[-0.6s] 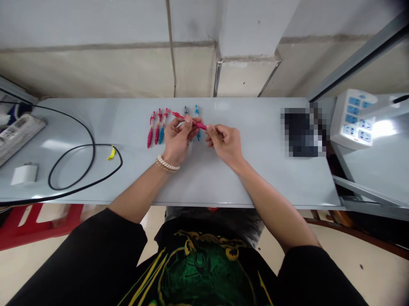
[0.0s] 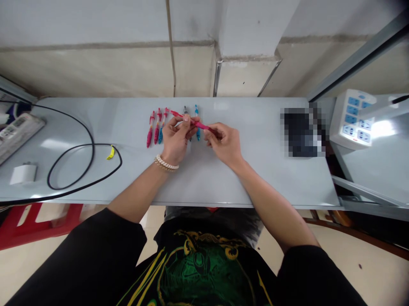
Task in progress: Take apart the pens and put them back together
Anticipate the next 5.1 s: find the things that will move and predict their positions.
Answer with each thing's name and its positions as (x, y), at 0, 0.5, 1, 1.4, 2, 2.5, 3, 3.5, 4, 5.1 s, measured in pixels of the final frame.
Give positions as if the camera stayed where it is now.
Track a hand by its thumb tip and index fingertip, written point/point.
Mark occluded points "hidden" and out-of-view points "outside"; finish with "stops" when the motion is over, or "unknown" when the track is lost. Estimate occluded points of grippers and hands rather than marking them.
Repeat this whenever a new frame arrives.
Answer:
pink pen: (191, 122) (191, 121) (173, 130) (172, 133) (172, 131) (165, 114) hidden hidden hidden hidden
left hand: (193, 112)/(188, 121) (196, 115)/(191, 123) (143, 101)/(169, 129) (143, 100)/(164, 131) (140, 102)/(166, 124) (182, 130)/(175, 113) (193, 115)/(186, 111) (198, 109)/(189, 112) (193, 110)/(190, 117) (194, 111)/(189, 118)
right hand: (201, 128)/(204, 134) (202, 128)/(206, 142) (194, 135)/(201, 135) (206, 126)/(209, 139) (201, 130)/(201, 134) (205, 137)/(204, 138) (200, 131)/(200, 128) (214, 125)/(201, 119) (205, 127)/(199, 121) (204, 125)/(205, 124)

